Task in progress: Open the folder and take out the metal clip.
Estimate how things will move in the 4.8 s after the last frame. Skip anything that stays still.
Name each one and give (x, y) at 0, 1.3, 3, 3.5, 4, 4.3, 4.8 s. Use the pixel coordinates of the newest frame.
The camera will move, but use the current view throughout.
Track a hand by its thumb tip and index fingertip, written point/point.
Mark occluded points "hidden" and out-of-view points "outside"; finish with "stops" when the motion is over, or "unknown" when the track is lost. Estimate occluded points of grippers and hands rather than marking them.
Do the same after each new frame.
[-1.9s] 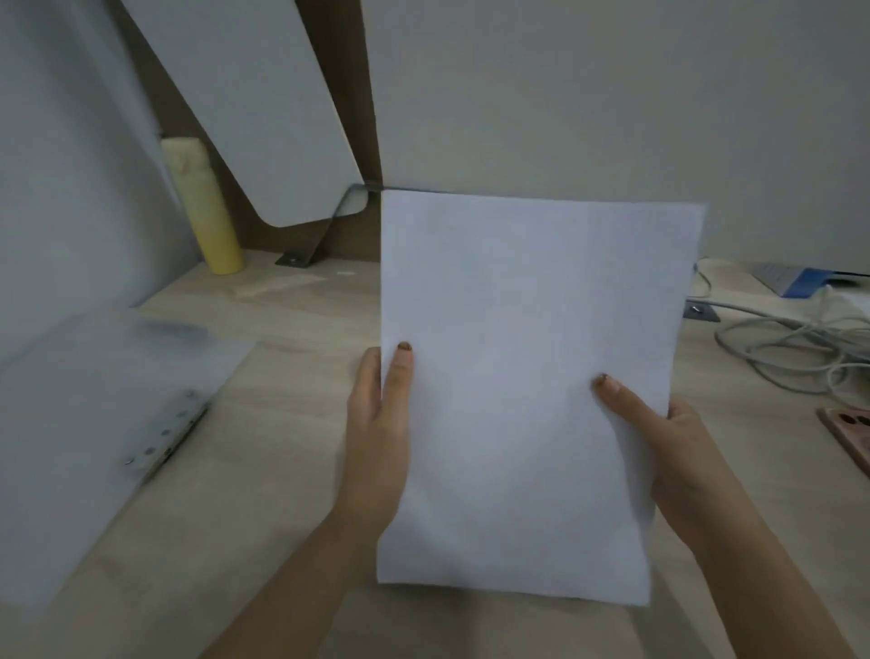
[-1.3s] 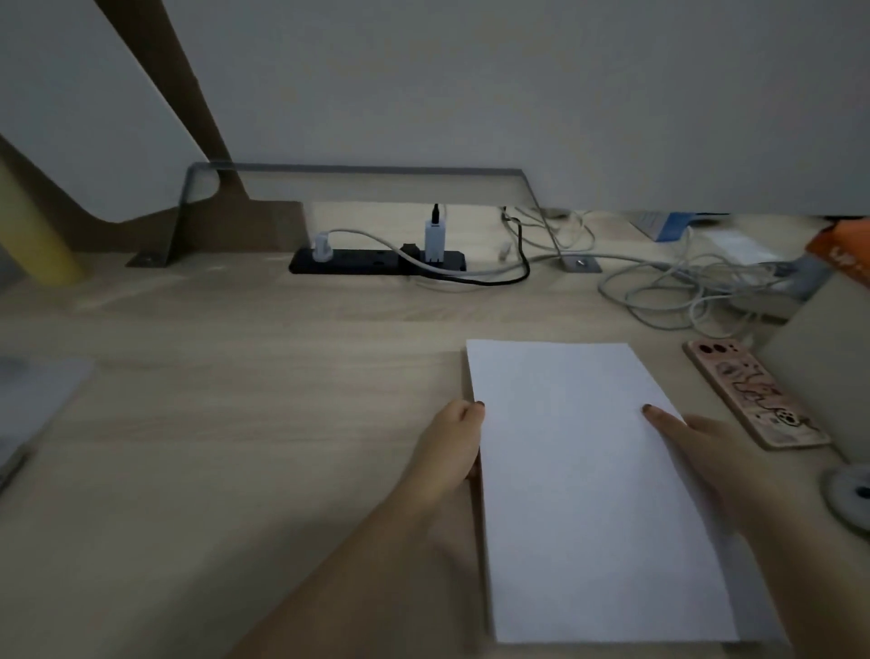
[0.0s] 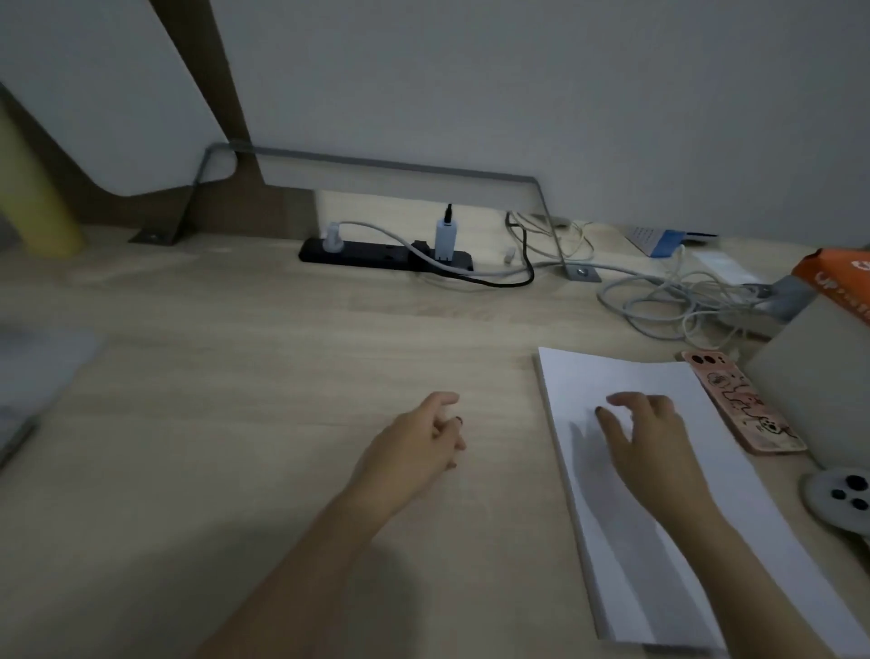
translucent plastic folder with metal clips: (34, 380) outside (227, 461) (230, 469) (244, 471) stops
left hand: (458, 414)/(466, 391) outside unknown
right hand: (598, 411)/(605, 394) outside (229, 502)/(223, 438) (297, 450)/(303, 399) stops

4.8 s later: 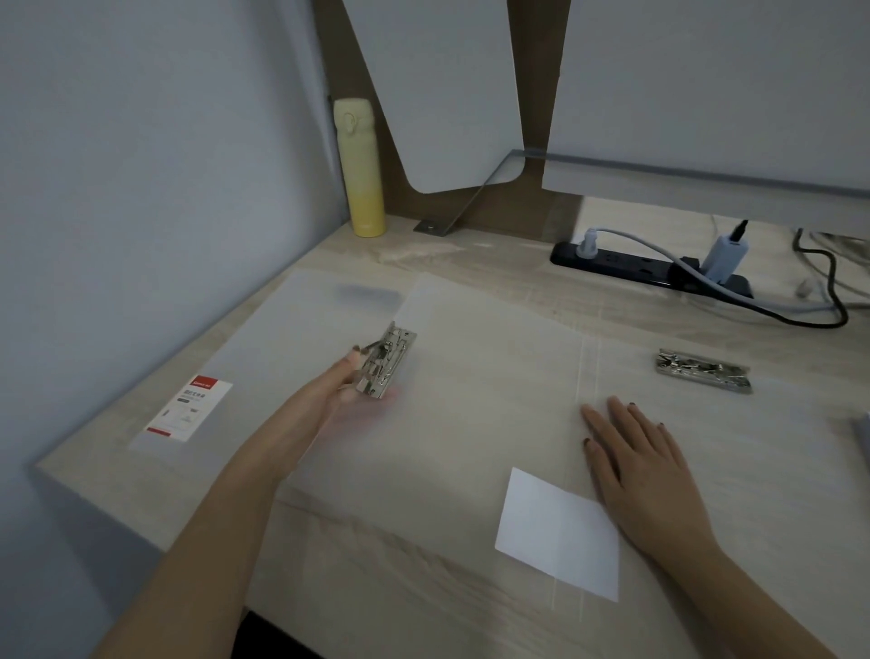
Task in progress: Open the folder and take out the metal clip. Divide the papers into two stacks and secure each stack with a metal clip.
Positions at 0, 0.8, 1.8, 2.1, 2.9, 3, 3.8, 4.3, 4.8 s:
thick stack of white paper: (863, 438) (863, 438) (863, 438) (863, 438) (863, 438) (863, 438) (863, 438) outside outside
translucent plastic folder with metal clips: (571, 455) (574, 449) (589, 448) stops
left hand: (362, 355)/(395, 373) (435, 320)/(419, 298) (633, 426)/(614, 393) (633, 426)/(612, 393) (653, 427)/(625, 377) (657, 429)/(637, 386) outside outside outside
right hand: (596, 443)/(587, 401) (594, 444)/(583, 410) (664, 370)/(660, 348) (701, 340)/(700, 337) outside outside outside outside outside

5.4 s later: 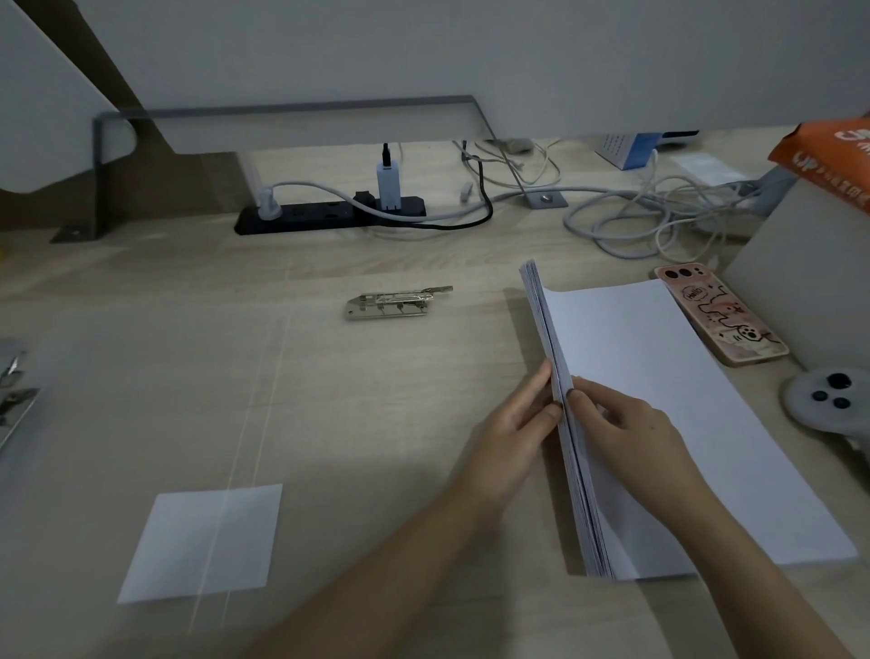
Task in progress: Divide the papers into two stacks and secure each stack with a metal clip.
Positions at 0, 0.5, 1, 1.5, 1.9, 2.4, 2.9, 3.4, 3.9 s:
thick stack of white paper: (666, 414) (643, 434) (634, 439) stops
thin stack of white paper: hidden (657, 414) (658, 418) (661, 412) (665, 410) (664, 411) (661, 411) (656, 414) (522, 417)
left hand: (554, 410)/(550, 360) (563, 393)/(574, 394) (556, 403)/(568, 422) (550, 393)/(592, 403) (556, 405)/(576, 381) (560, 401)/(571, 367) (550, 407)/(575, 386) (571, 403)/(568, 408) (417, 419)/(436, 391)
right hand: (574, 385)/(557, 366) (571, 381)/(551, 382) (570, 388)/(562, 390) (554, 383)/(554, 369) (560, 381)/(555, 371) (562, 378)/(546, 382) (558, 379)/(547, 393) (563, 384)/(549, 395) (626, 360)/(605, 355)

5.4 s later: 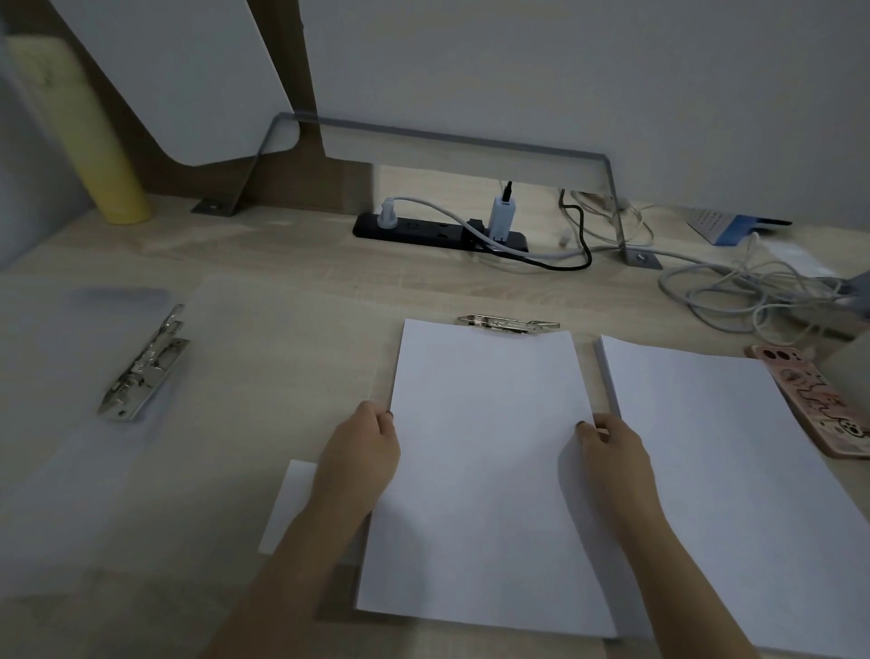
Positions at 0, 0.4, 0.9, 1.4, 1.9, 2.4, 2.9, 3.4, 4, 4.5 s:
left hand: (378, 402)/(380, 417) (389, 395)/(373, 407) (396, 395)/(377, 397) (394, 431)/(406, 409) (391, 424)/(404, 399) (439, 417)/(407, 394) (437, 418)/(408, 391) (436, 418)/(409, 389) (433, 422)/(411, 395) (434, 424)/(417, 396)
right hand: (587, 426)/(578, 427) (584, 423)/(581, 424) (578, 420)/(583, 424) (571, 457)/(576, 423) (575, 443)/(581, 404) (560, 397)/(556, 384) (525, 330)/(504, 288) (500, 331)/(463, 299) (501, 355)/(469, 309) (675, 422)/(653, 397)

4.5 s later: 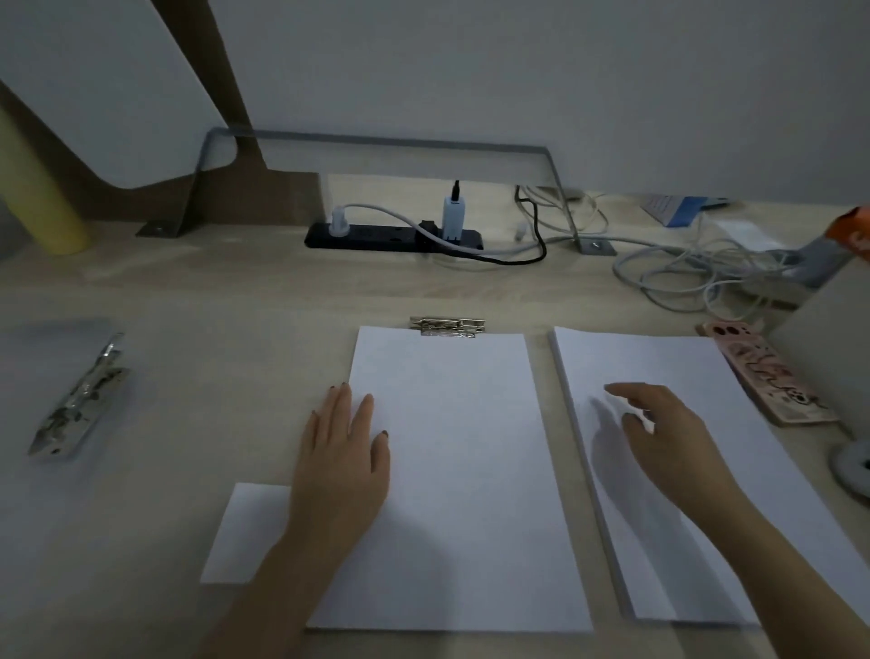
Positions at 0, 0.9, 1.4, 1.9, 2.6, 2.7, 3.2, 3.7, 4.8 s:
thick stack of white paper: (687, 462) (712, 467) (745, 473) (755, 471) (755, 471) (756, 471) (759, 470) (736, 486) (736, 486)
thin stack of white paper: hidden hidden hidden hidden hidden hidden hidden (741, 469) (529, 395)
left hand: (386, 432)/(373, 404) (587, 402)/(592, 403) (631, 438)/(641, 399) (647, 443)/(640, 399) (641, 443)/(634, 399) (639, 443)/(632, 399) (639, 444)/(633, 401) (615, 436)/(604, 388) (430, 361)/(436, 342)
right hand: (626, 408)/(605, 385) (652, 436)/(628, 421) (634, 420)/(624, 414) (652, 418)/(631, 420) (645, 419)/(627, 416) (647, 420)/(628, 417) (647, 421)/(627, 419) (649, 425)/(631, 429) (609, 380)/(581, 361)

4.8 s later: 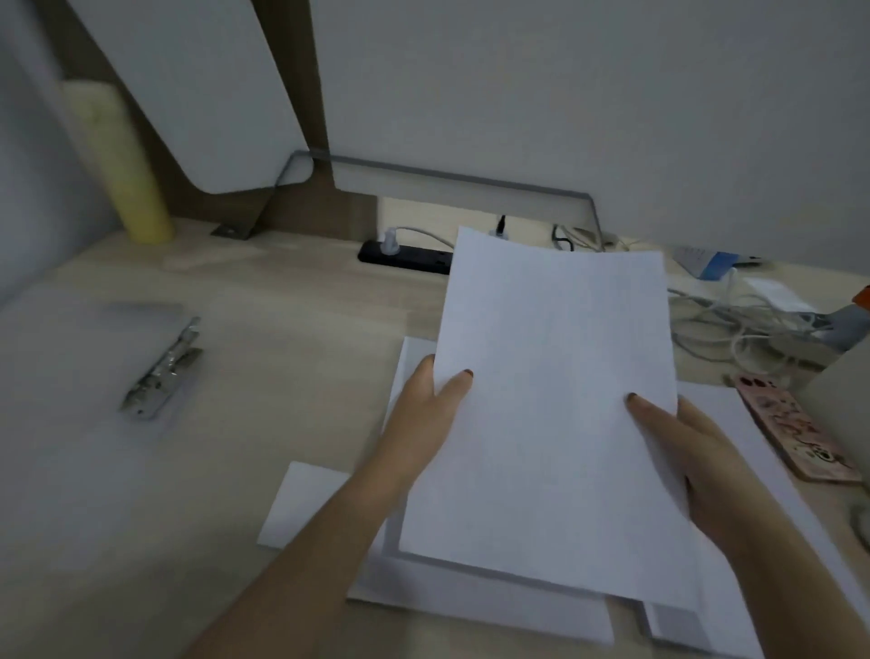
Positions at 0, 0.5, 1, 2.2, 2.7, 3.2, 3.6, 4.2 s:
translucent plastic folder with metal clips: (347, 435) (347, 435) (365, 445) (355, 454) stops
thin stack of white paper: (555, 408) (312, 408) (265, 426) stops
left hand: (468, 368)/(475, 353) (131, 349)/(148, 333) (153, 346)/(173, 343) (128, 321)/(166, 347) (113, 341)/(138, 371) (111, 328)/(131, 389) (106, 331)/(129, 402) (105, 328)/(131, 407)
right hand: (629, 402)/(604, 383) (372, 396)/(364, 383) (314, 400)/(325, 386) stops

